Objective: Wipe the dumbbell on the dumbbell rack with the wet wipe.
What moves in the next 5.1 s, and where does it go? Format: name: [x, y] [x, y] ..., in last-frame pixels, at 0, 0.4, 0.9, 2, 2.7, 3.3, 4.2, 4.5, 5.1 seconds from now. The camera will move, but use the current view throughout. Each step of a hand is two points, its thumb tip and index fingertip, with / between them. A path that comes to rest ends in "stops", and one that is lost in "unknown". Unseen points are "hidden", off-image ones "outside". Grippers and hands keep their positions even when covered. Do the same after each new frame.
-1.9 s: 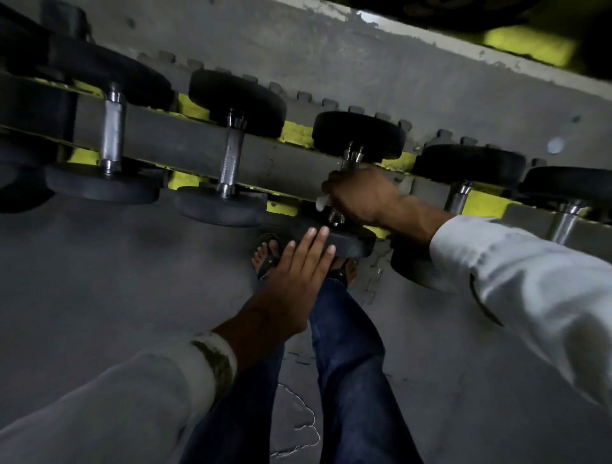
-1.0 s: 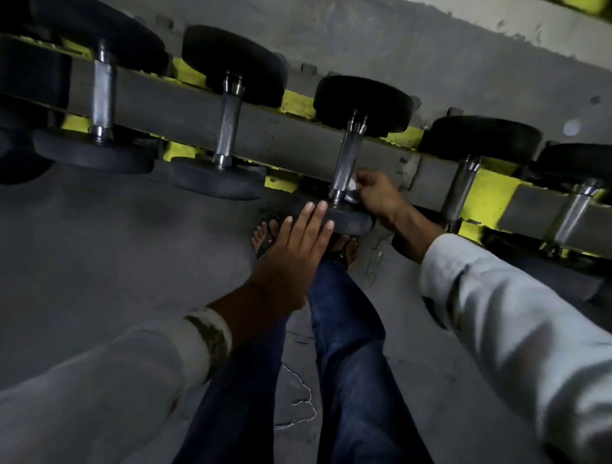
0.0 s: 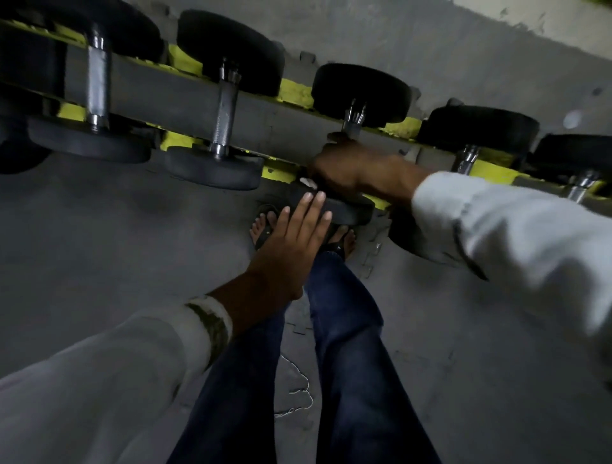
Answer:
white wet wipe: [308, 183] [333, 184] [345, 176] hidden [321, 182] [317, 187] [355, 137] [345, 121] [337, 133]
left hand: [312, 273]/[320, 204] [308, 260]/[320, 202] [311, 265]/[319, 203] [316, 255]/[322, 203] [316, 250]/[320, 203] [312, 265]/[323, 204] [316, 242]/[326, 208] [311, 250]/[321, 204] [314, 256]/[324, 205]
right hand: [319, 179]/[323, 184] [344, 189]/[342, 185] [348, 187]/[338, 185] [363, 121]/[350, 124] [327, 177]/[326, 169] [329, 179]/[335, 174] [364, 126]/[357, 123] [352, 130]/[353, 120] [345, 136]/[342, 132]

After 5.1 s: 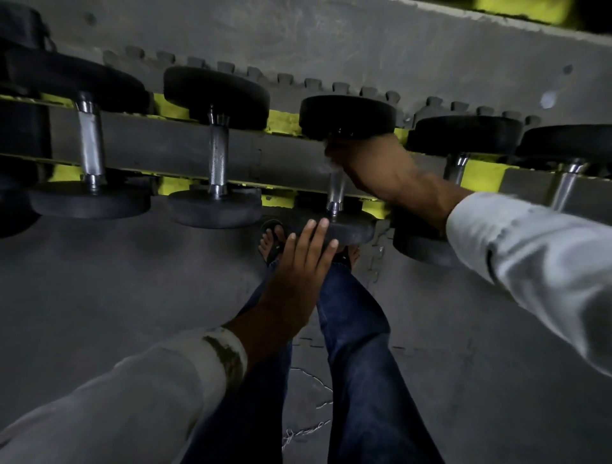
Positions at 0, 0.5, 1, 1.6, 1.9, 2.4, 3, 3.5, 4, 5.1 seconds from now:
white wet wipe: [331, 160] [330, 175] [354, 152] [329, 156] [324, 200] [352, 158] [339, 168] [316, 209] [436, 196] [457, 216]
left hand: [325, 279]/[329, 231] [323, 276]/[327, 231] [318, 270]/[326, 232] [323, 271]/[327, 231] [325, 267]/[327, 228] [325, 274]/[328, 232] [324, 275]/[331, 232] [319, 286]/[332, 232] [388, 298]/[415, 248] [424, 314]/[455, 253]
right hand: [339, 163]/[335, 156] [354, 175]/[343, 167] [366, 137]/[341, 133] [331, 158]/[330, 145] [326, 189]/[332, 184] [352, 153]/[349, 155] [347, 163]/[349, 152] [315, 204]/[326, 195] [448, 195]/[434, 188] [460, 220]/[458, 220]

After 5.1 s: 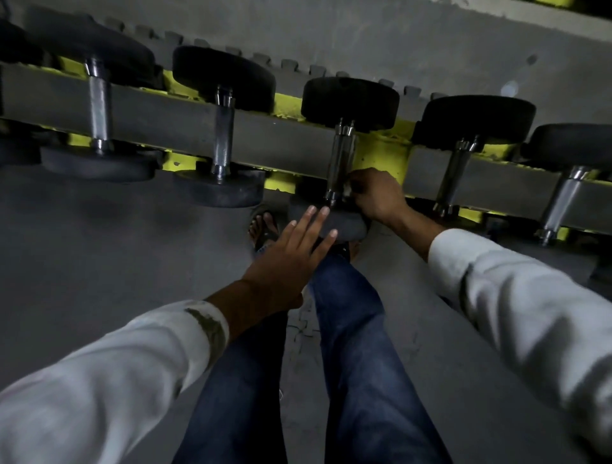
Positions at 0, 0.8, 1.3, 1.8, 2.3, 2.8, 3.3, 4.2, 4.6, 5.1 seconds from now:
white wet wipe: [347, 189] [336, 165] [328, 148] [330, 177] [332, 188] [333, 199] [331, 181] [328, 146] [316, 190] [318, 180]
left hand: [301, 286]/[328, 223] [309, 287]/[326, 222] [308, 291]/[328, 222] [310, 286]/[328, 221] [307, 285]/[328, 223] [303, 289]/[328, 223] [308, 281]/[327, 223] [313, 269]/[329, 220] [311, 270]/[329, 221] [307, 282]/[327, 223]
right hand: [349, 194]/[350, 195] [355, 149]/[351, 141] [336, 158]/[328, 145] [338, 176]/[327, 168] [320, 192]/[327, 190] [339, 200]/[339, 194] [367, 135]/[348, 130] [338, 142]/[337, 140] [322, 184]/[333, 181] [320, 182]/[331, 175]

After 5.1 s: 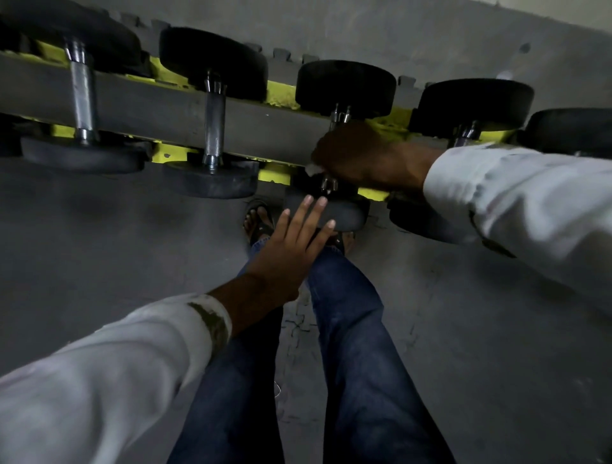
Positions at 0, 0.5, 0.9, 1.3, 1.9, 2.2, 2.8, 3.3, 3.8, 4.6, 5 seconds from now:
white wet wipe: [314, 169] [310, 188] [335, 189] [343, 184] [338, 182] [300, 182] [325, 154] [327, 126] [324, 127] [324, 154] [326, 163]
left hand: [305, 274]/[324, 213] [307, 274]/[329, 213] [305, 272]/[326, 212] [304, 277]/[325, 214] [307, 273]/[325, 212] [315, 260]/[328, 210] [308, 265]/[325, 212] [310, 270]/[328, 212] [310, 260]/[323, 209] stops
right hand: [316, 171]/[328, 164] [311, 186]/[322, 184] [348, 190]/[346, 186] [351, 180]/[345, 181] [343, 192]/[346, 186] [308, 178]/[319, 177] [339, 160]/[334, 160] [347, 132]/[336, 130] [356, 115]/[337, 118] [336, 166]/[328, 152] [332, 156]/[339, 161]

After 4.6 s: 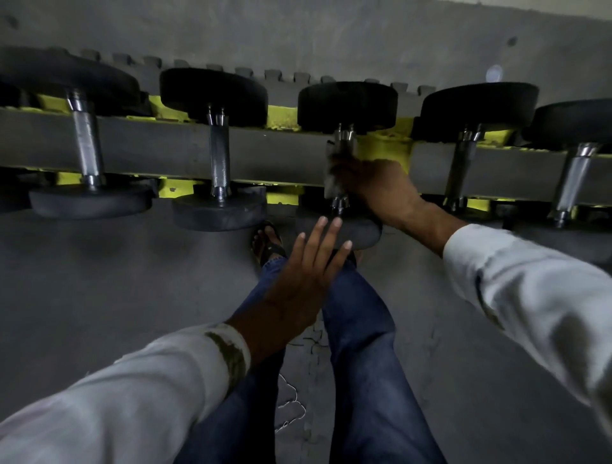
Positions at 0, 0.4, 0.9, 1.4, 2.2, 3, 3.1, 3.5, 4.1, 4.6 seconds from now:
white wet wipe: [332, 172] [335, 181] [338, 193] [362, 152] [349, 197] [350, 197] [355, 171] [348, 168] [338, 163] [328, 159]
left hand: [331, 276]/[343, 231] [329, 278]/[343, 229] [332, 277]/[341, 229] [330, 288]/[341, 230] [331, 279]/[341, 229] [333, 277]/[343, 230] [333, 278]/[339, 228] [335, 275]/[341, 228] [332, 277]/[339, 231] [333, 270]/[342, 230]
right hand: [345, 184]/[336, 170] [340, 174]/[347, 177] [349, 186]/[346, 182] [357, 164]/[348, 165] [358, 186]/[354, 186] [359, 190]/[355, 195] [361, 167]/[355, 169] [360, 168]/[349, 171] [361, 145]/[355, 146] [336, 177]/[331, 172]

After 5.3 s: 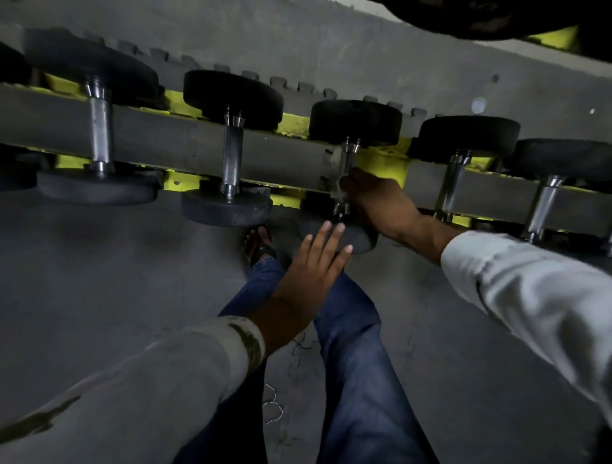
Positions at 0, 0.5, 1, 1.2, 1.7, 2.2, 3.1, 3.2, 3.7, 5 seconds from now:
white wet wipe: [338, 182] [350, 193] [361, 204] [417, 191] [438, 214] [448, 223] hidden hidden hidden [435, 161]
left hand: [328, 274]/[347, 235] [322, 277]/[346, 236] [333, 293]/[353, 235] [383, 289]/[399, 234] [435, 302]/[469, 244] [435, 309]/[466, 245] [418, 299]/[461, 247] [420, 295]/[462, 247] [419, 299]/[456, 247] [426, 297]/[462, 246]
right hand: [356, 202]/[349, 190] [358, 158]/[349, 160] [365, 208]/[365, 213] [422, 196]/[414, 189] [451, 222]/[447, 220] [451, 221]/[451, 217] [440, 210]/[441, 209] [432, 208]/[433, 206] [450, 211]/[453, 216] [465, 160]/[447, 159]

